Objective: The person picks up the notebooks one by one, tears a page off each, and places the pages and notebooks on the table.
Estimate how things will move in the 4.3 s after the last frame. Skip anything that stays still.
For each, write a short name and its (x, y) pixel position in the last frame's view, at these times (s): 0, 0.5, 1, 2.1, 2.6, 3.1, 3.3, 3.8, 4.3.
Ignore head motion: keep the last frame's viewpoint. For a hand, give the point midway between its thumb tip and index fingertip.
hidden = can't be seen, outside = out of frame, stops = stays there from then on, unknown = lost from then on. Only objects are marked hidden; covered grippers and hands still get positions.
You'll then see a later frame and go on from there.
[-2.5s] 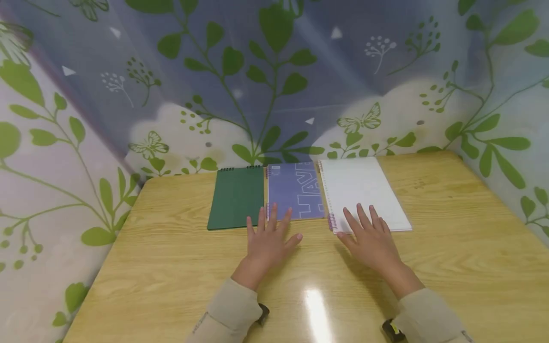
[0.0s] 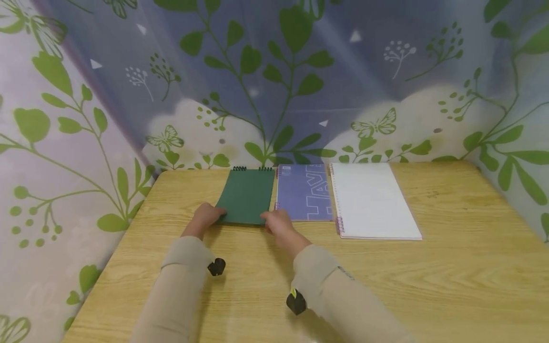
green spiral notebook: (246, 196) (242, 200) (231, 213) (235, 253) stops
left hand: (225, 209) (223, 213) (207, 231) (207, 273) (208, 274) (200, 248) (199, 248) (201, 240) (205, 215)
right hand: (264, 214) (264, 217) (258, 227) (257, 258) (262, 259) (261, 253) (262, 247) (267, 242) (262, 270)

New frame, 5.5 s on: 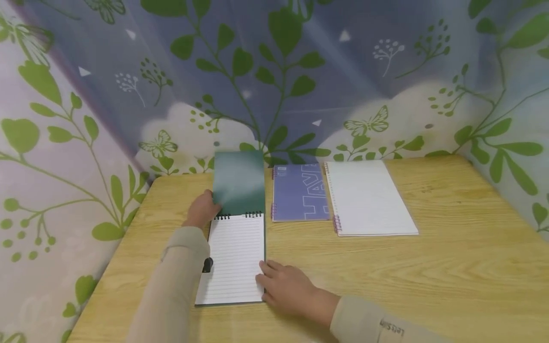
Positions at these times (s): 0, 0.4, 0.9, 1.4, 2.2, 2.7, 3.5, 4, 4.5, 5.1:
lined page with holes along the top: (234, 258) (234, 258) (234, 258) (232, 260) (234, 249) (235, 241) (224, 222) (216, 218) (210, 225) (209, 223)
left hand: (219, 198) (222, 200) (222, 203) (224, 217) (229, 270) (219, 242) (202, 216) (191, 214) (187, 225) (184, 223)
right hand: (262, 281) (257, 285) (258, 284) (254, 275) (253, 259) (265, 238) (263, 215) (264, 220) unknown

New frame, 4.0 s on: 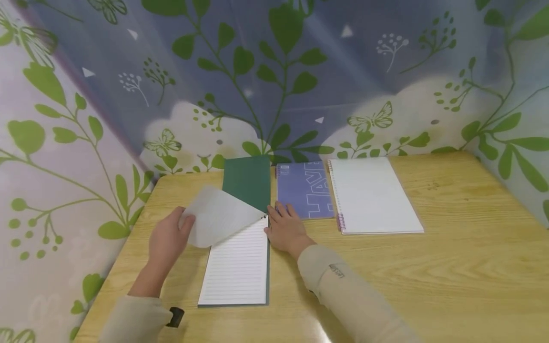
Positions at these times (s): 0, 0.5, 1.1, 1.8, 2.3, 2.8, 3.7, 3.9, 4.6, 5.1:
lined page with holes along the top: (220, 216) (214, 223) (213, 222) (205, 220) (206, 218) (193, 218) (190, 219) (188, 219) (165, 218) (174, 215)
left hand: (194, 212) (190, 223) (188, 221) (182, 221) (181, 217) (167, 221) (164, 223) (161, 225) (136, 223) (156, 229)

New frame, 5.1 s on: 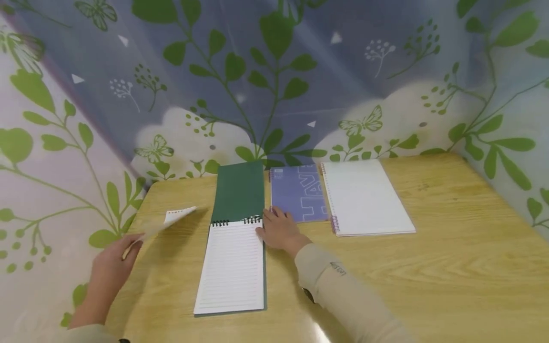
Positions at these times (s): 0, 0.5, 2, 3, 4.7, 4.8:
green spiral notebook: (235, 238) (235, 238) (236, 237) (231, 264) (235, 255) (235, 255)
lined page with holes along the top: (167, 222) (180, 238) (174, 241) stops
left hand: (148, 236) (167, 259) (220, 195) (214, 223) (256, 206) unknown
right hand: (260, 219) (258, 227) (262, 270) (263, 269) (319, 201) (319, 202)

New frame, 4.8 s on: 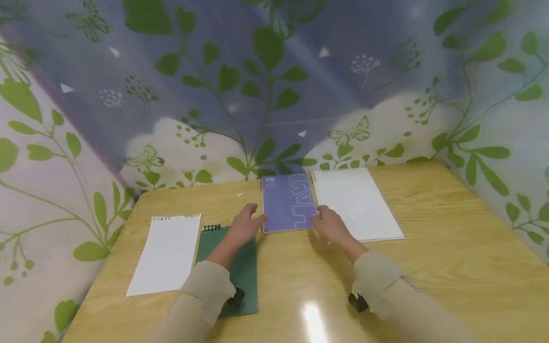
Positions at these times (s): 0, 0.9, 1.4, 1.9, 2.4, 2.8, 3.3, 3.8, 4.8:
purple spiral notebook: (288, 202) (291, 197) (290, 213) (295, 256) (298, 257) (297, 255) (285, 260) (270, 259) (265, 260)
right hand: (310, 210) (316, 207) (319, 213) (319, 243) (319, 246) (315, 229) (270, 237) (305, 221) unknown

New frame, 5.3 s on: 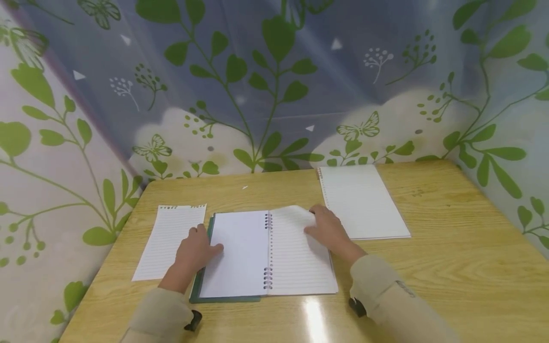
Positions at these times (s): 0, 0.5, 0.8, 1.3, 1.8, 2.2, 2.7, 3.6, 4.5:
lined page with holes along the side: (301, 250) (302, 248) (299, 249) (295, 250) (295, 250) (298, 252) (300, 253) (305, 258) (314, 256)
left hand: (217, 233) (268, 226) (267, 228) unknown
right hand: (306, 217) (315, 221) (317, 227) (316, 233) (316, 235) (318, 235) (315, 249) (325, 267) (334, 261)

